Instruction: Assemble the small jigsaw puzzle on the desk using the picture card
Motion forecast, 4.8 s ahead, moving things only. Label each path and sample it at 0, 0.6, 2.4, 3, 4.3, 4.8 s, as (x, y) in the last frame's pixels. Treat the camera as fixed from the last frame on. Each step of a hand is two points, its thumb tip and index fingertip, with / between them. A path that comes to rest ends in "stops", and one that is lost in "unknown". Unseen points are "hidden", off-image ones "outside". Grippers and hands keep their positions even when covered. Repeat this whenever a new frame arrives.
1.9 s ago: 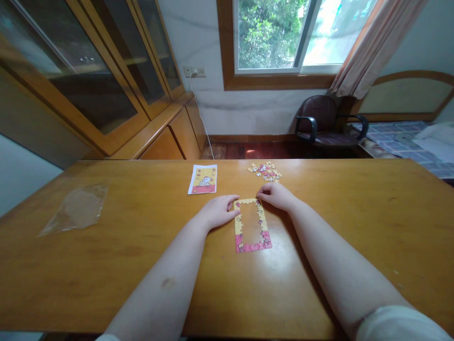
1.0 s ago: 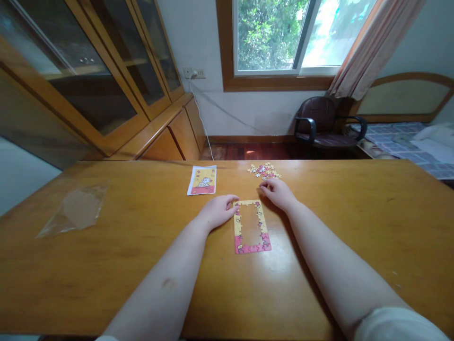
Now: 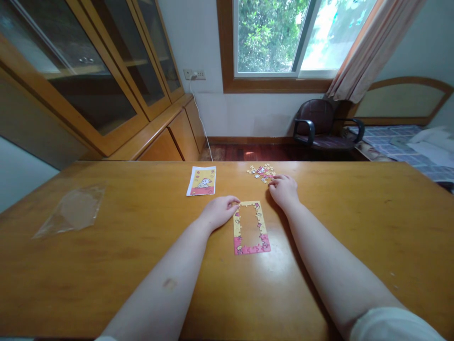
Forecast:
right hand: (273, 185)/(269, 186) (256, 190)/(260, 182) (288, 183)/(282, 179) (260, 189)/(258, 185) (258, 182)/(260, 174) (264, 177)/(262, 174)

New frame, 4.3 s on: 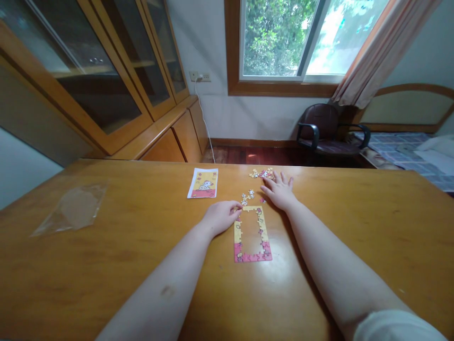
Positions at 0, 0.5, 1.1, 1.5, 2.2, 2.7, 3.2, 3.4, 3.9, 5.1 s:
right hand: (261, 187)/(263, 178) (267, 182)/(265, 178) (260, 186)/(259, 183) (262, 183)/(259, 186) (261, 182)/(265, 172) (258, 185)/(261, 183) (252, 190)/(251, 182) (251, 192)/(249, 182) (253, 187)/(255, 173) (250, 189)/(251, 178)

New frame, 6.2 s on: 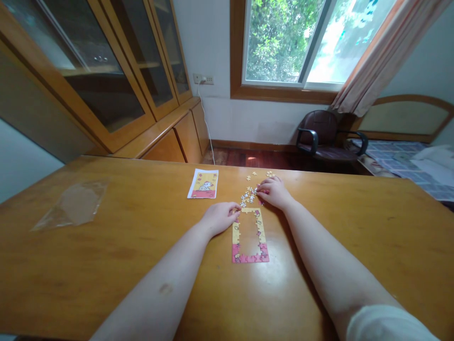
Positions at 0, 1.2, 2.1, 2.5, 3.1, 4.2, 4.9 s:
bunch of yellow puzzle pieces: hidden (274, 179) (270, 176) (257, 175) (251, 178) (263, 180) (265, 182)
right hand: (257, 192)/(257, 192) (251, 196)/(253, 183) (266, 183)/(269, 168) (259, 177)/(255, 175) (252, 181)/(249, 181) (266, 182)/(262, 178) (264, 184)/(262, 184)

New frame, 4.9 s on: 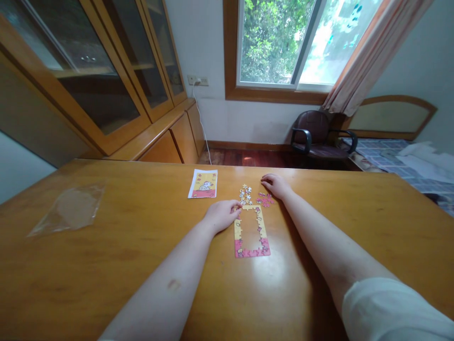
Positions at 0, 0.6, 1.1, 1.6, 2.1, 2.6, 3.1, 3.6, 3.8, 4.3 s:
bunch of yellow puzzle pieces: (263, 180) (264, 181) (270, 183) stops
right hand: (263, 182)/(261, 182) (262, 182)/(263, 182) (276, 178)/(276, 179) (272, 195)/(269, 195) (276, 194)/(269, 194) (272, 195)/(268, 196) (276, 194)/(273, 194) (277, 194)/(277, 195) (276, 197)/(278, 197) (280, 199)/(282, 198)

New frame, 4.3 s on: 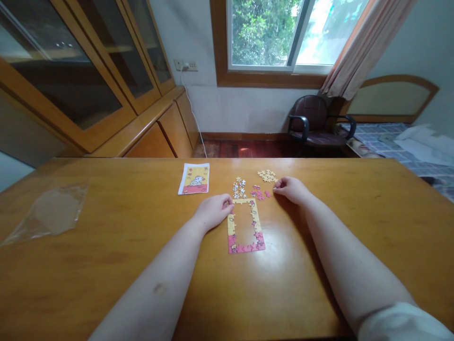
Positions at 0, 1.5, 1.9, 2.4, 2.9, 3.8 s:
pink and white puzzle piece: (274, 188) (258, 231) (257, 233) (254, 233) stops
right hand: (275, 191)/(278, 189) (264, 238)/(261, 237) (262, 237)/(261, 236) (258, 238)/(257, 237) (257, 237)/(256, 236) (261, 237)/(256, 239)

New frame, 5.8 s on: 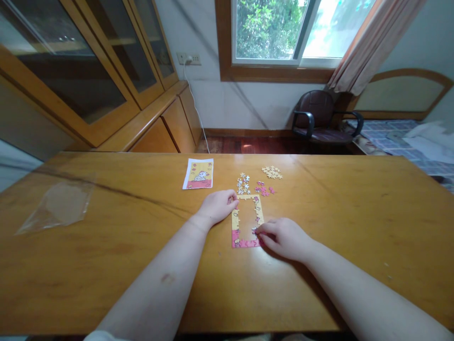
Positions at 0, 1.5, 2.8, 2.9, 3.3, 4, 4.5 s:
pink puzzle piece: (260, 184) (254, 188) (256, 187) (256, 188) (253, 191) (241, 226) (240, 227)

